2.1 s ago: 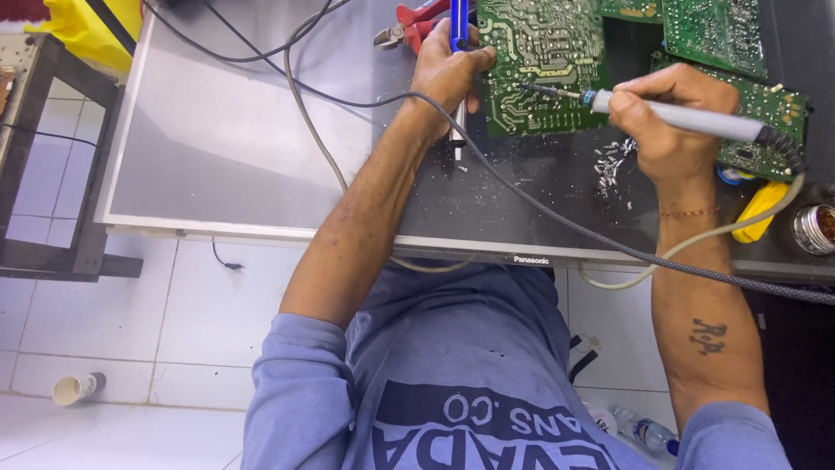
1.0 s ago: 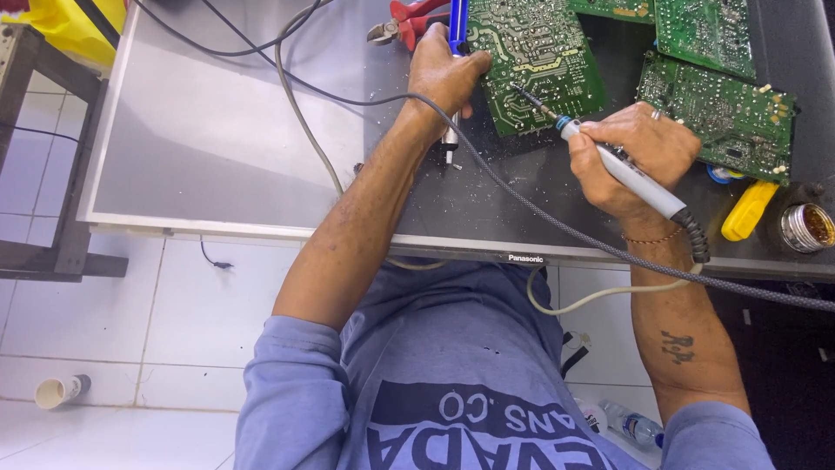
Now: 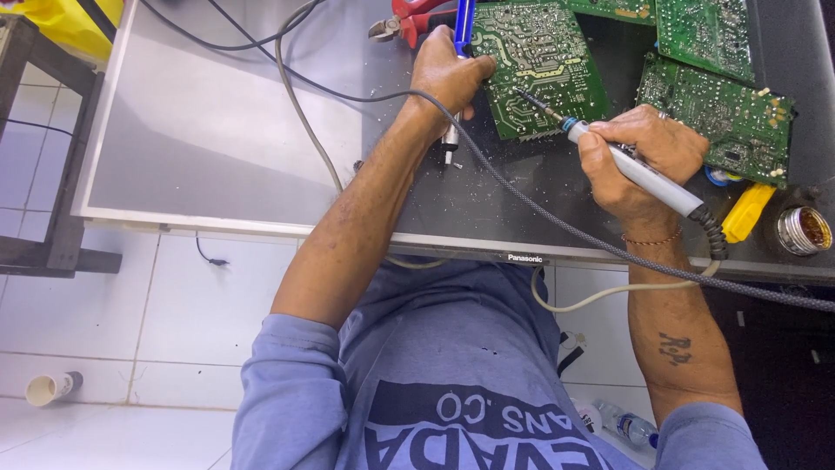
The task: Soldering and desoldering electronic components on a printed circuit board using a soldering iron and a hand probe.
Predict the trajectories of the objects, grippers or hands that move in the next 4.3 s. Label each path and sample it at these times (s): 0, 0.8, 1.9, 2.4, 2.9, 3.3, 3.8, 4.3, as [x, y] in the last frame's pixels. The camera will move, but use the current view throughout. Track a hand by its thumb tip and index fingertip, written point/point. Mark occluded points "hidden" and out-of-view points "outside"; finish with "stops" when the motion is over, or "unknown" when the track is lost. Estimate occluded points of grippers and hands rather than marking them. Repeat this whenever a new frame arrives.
grey soldering iron: [628, 164] [618, 176] [621, 183] [623, 178] [647, 163] [606, 184] [620, 172] [642, 158]
left hand: [490, 66]/[469, 55] [500, 62]/[472, 54] [500, 67]/[473, 57] [506, 62]/[479, 49] [511, 58]/[486, 37] [501, 61]/[477, 48] [501, 59]/[477, 44] [506, 56]/[481, 25]
right hand: [586, 128]/[592, 131] [585, 140]/[596, 147] [592, 148]/[601, 156] [587, 143]/[597, 151] [607, 131]/[620, 136] [574, 148]/[582, 155] [589, 139]/[601, 147] [590, 123]/[605, 129]

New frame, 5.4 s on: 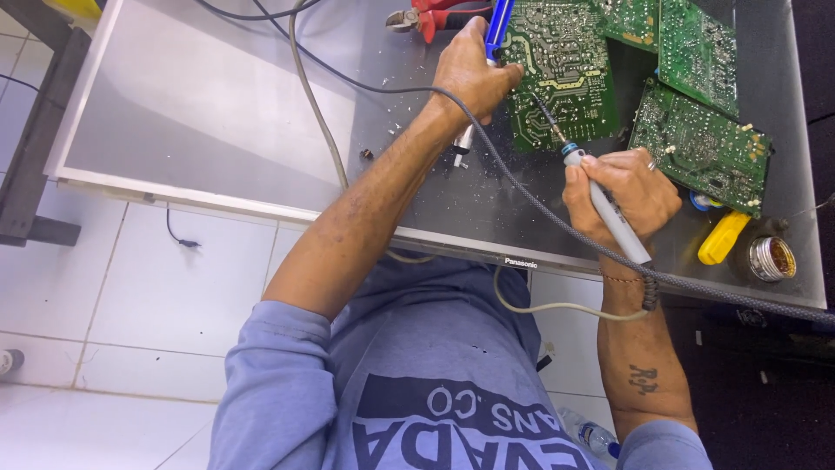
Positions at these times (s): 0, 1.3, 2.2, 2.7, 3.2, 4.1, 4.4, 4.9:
grey soldering iron: [599, 200] [610, 199] [621, 193] [654, 150] [649, 154] [654, 160] stops
right hand: [573, 162]/[584, 168] [592, 165]/[601, 173] [601, 162]/[610, 168] [620, 124]/[621, 122] [621, 130]/[620, 129] stops

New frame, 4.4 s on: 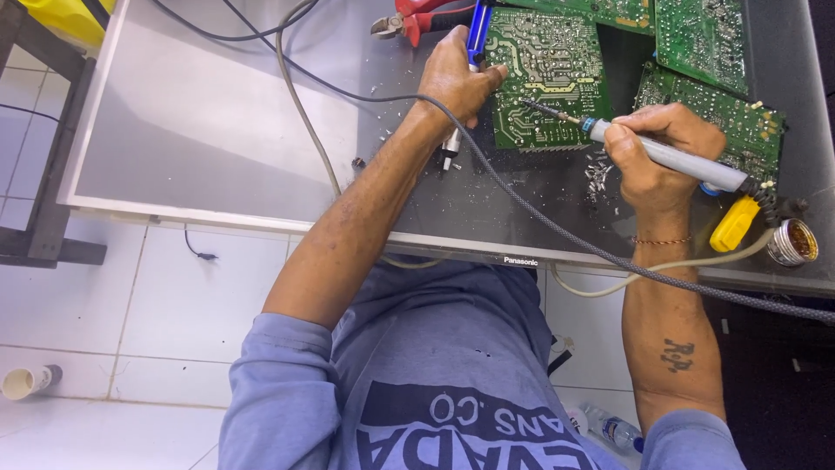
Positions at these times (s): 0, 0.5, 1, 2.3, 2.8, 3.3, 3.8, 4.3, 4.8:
grey soldering iron: [648, 149] [649, 152] [655, 133] [648, 141] [660, 142] [655, 142] [633, 164] [606, 192] [603, 193]
right hand: [619, 125]/[620, 123] [618, 126]/[620, 123] [618, 112]/[620, 114] [611, 117]/[609, 116] [621, 119]/[623, 119] [621, 120]/[619, 121] [603, 136]/[605, 139] [575, 153]/[584, 159] [574, 154]/[583, 161]

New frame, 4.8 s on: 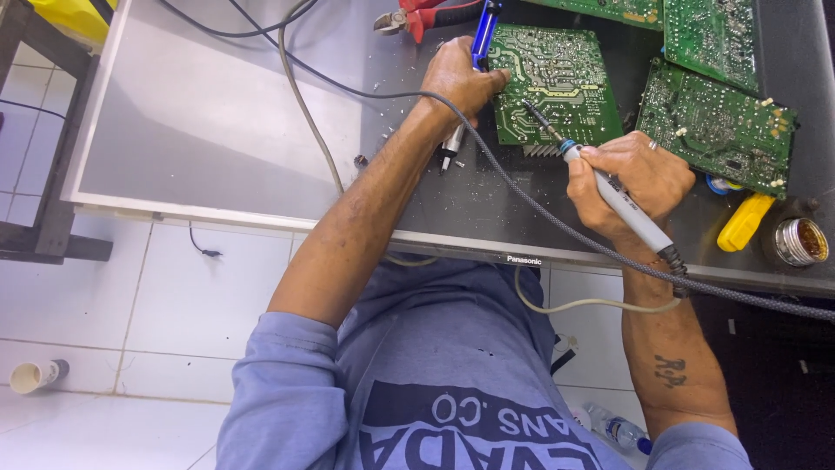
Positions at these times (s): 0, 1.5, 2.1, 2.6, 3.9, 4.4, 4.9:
grey soldering iron: [607, 191] [634, 168] [635, 168] [632, 167] [659, 148] [670, 161] [664, 160]
green circuit board with heatsink: [553, 85] [553, 85] [553, 84] [552, 84] [558, 86] [583, 86] [587, 79]
blue desoldering pump: [475, 73] [476, 71] [476, 71] [476, 72] [475, 68] [487, 61] [488, 54]
left hand: [510, 69]/[485, 67] [510, 68]/[486, 64] [510, 69]/[488, 64] [509, 70]/[488, 64] [514, 69]/[496, 57] [532, 63]/[526, 18] [531, 61]/[527, 25]
right hand: [577, 151]/[587, 158] [604, 142]/[609, 145] [603, 139]/[608, 143] [603, 140]/[607, 143] [621, 125]/[623, 122] [641, 135]/[640, 135] [640, 132]/[638, 136]

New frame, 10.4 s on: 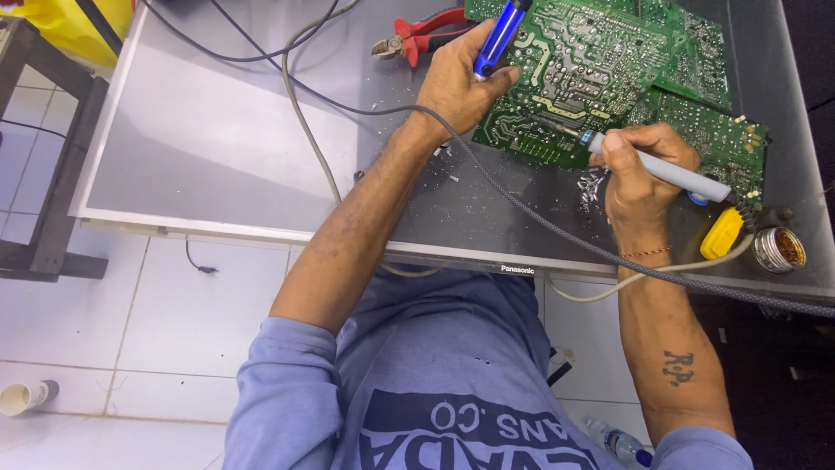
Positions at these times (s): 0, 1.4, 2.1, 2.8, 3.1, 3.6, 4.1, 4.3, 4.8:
grey soldering iron: [639, 161] [634, 152] [631, 153] [623, 160] [621, 161] [624, 155] [622, 155] [622, 156] [625, 163]
green circuit board with heatsink: [574, 81] [530, 97] [529, 97] [534, 100] [533, 101] [534, 102] [534, 101] [534, 101] [543, 93]
blue desoldering pump: [483, 70] [465, 76] stops
left hand: [518, 69]/[517, 44] [488, 83]/[475, 78] [486, 85]/[476, 78] [491, 89]/[473, 82] [496, 89]/[478, 83] [510, 102]/[476, 80] [492, 88]/[480, 79] [491, 87]/[480, 80] [500, 77]/[488, 64]
right hand: [612, 135]/[613, 138] [604, 124]/[605, 134] [599, 129]/[601, 134] [594, 135]/[592, 140] stops

